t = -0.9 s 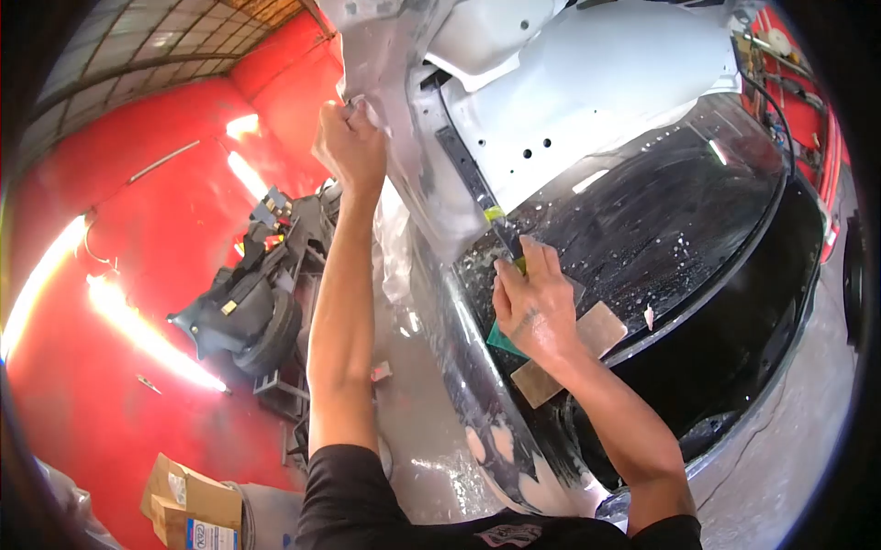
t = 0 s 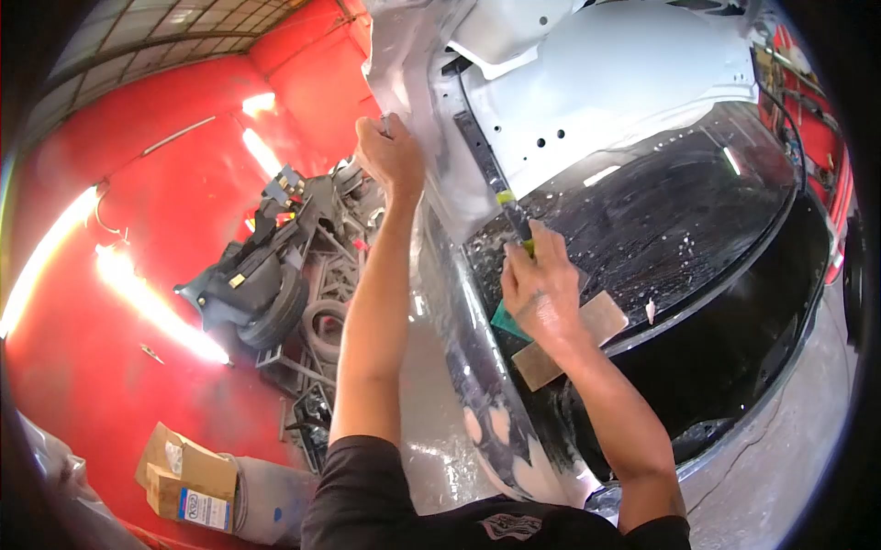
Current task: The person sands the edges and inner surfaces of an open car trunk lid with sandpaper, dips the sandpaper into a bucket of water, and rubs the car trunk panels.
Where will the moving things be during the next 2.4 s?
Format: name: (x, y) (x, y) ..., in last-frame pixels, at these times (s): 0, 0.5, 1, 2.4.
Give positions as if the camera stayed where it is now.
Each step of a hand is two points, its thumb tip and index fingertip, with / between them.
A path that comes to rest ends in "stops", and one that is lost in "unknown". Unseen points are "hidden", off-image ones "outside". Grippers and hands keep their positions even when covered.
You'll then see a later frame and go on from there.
small piece of sandpaper: (384, 125) (373, 106) (376, 117) (382, 94)
left hand: (392, 118)/(384, 134) (385, 106)/(378, 123) (390, 105)/(382, 122) (391, 94)/(384, 105)

